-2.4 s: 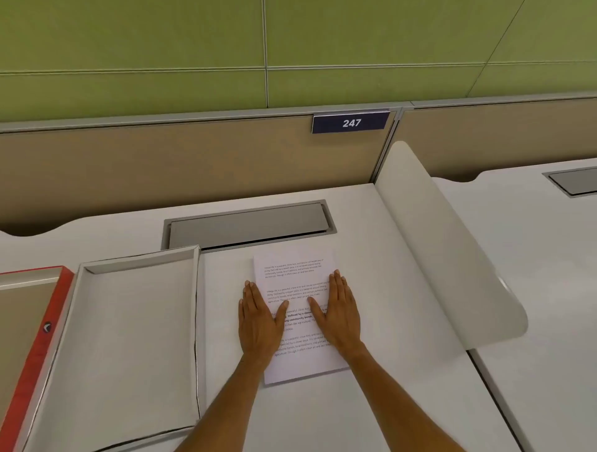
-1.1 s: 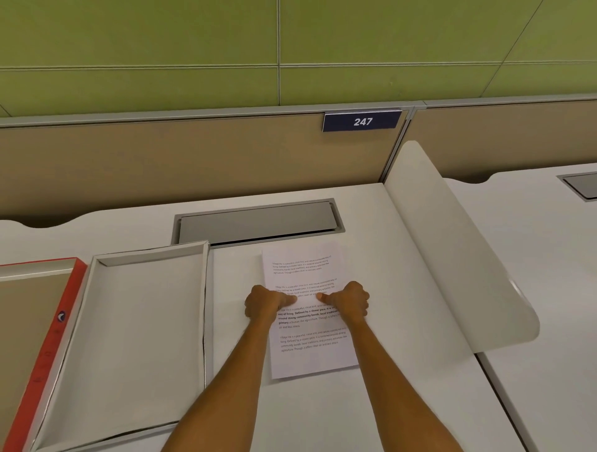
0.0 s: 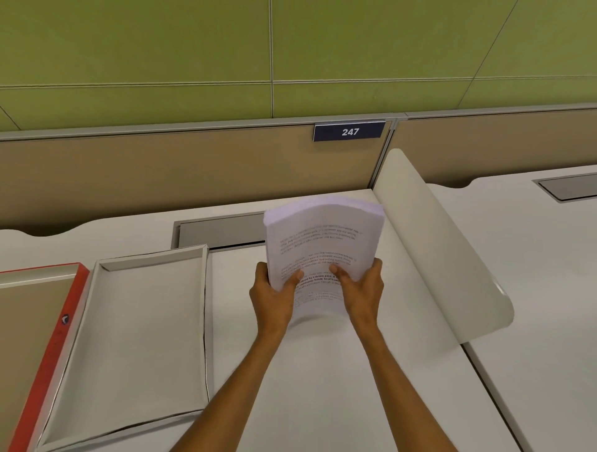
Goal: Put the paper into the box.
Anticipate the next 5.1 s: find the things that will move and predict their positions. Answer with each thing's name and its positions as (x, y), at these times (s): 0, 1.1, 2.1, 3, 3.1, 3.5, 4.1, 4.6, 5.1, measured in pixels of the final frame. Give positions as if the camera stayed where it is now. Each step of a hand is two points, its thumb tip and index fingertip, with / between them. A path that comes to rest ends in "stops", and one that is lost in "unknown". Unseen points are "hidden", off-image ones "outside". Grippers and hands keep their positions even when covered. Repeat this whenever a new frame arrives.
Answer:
stack of printed white paper: (319, 264) (316, 274) (254, 303) (134, 332) (133, 331) (136, 332) stops
left hand: (301, 271)/(283, 261) (297, 287)/(278, 269) (236, 294)/(220, 292) (116, 327)/(106, 324) (114, 326)/(105, 323) (114, 323)/(106, 323) (120, 320)/(112, 321) (117, 331)/(105, 323) (117, 319)/(100, 320)
right hand: (331, 267)/(358, 259) (323, 282)/(352, 262) (266, 288)/(292, 280) (151, 320)/(184, 306) (150, 319)/(181, 306) (155, 322)/(176, 310) (162, 320)/(180, 310) (163, 327)/(176, 316) (162, 319)/(185, 312)

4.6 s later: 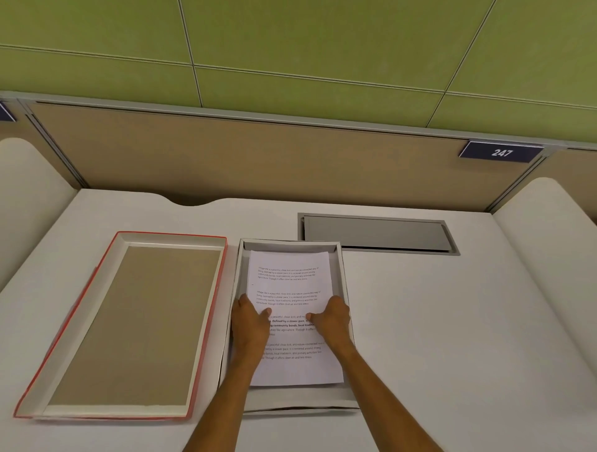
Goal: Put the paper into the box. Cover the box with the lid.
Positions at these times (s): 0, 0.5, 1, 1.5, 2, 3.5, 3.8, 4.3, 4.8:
red-edged box lid: (143, 318) (143, 318) (143, 318) (143, 318) (143, 318) (143, 318) (146, 319) (127, 312) (161, 306)
left hand: (269, 311)/(256, 301) (274, 301)/(252, 297) (276, 304)/(254, 296) (304, 363)/(300, 369) (297, 358)/(294, 364) (113, 311)/(77, 305) (85, 346)/(64, 346) (39, 328)/(4, 316) (121, 295)/(94, 269)
right hand: (306, 316)/(321, 309) (311, 309)/(327, 306) (312, 304)/(327, 304) (293, 266)/(299, 248) (284, 268)/(288, 252) (196, 311)/(214, 305) (209, 338)/(210, 335) (170, 311)/(184, 298) (108, 275)/(116, 274)

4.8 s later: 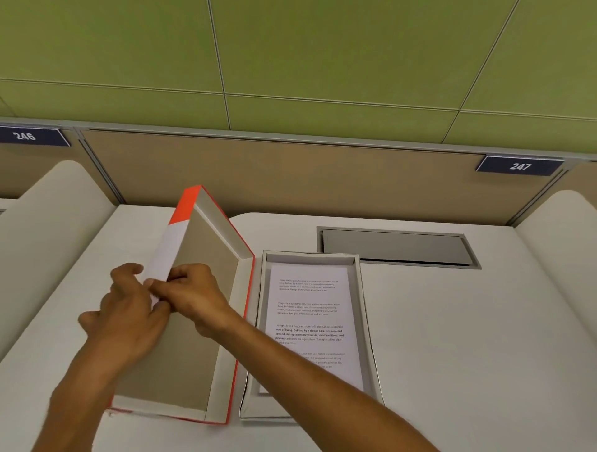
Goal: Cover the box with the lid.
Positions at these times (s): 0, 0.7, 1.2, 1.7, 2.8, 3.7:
red-edged box lid: (191, 312) (223, 311) (311, 325) (314, 331) stops
left hand: (162, 298)/(140, 274) (190, 295)/(205, 301) (254, 296)/(248, 281) (262, 300)/(253, 283) (298, 312)/(278, 286) (296, 313)/(276, 289)
right hand: (152, 280)/(157, 279) (271, 274)/(263, 265) (378, 301)/(366, 315) (375, 323)/(364, 329) (330, 318)/(349, 290) (328, 319)/(349, 291)

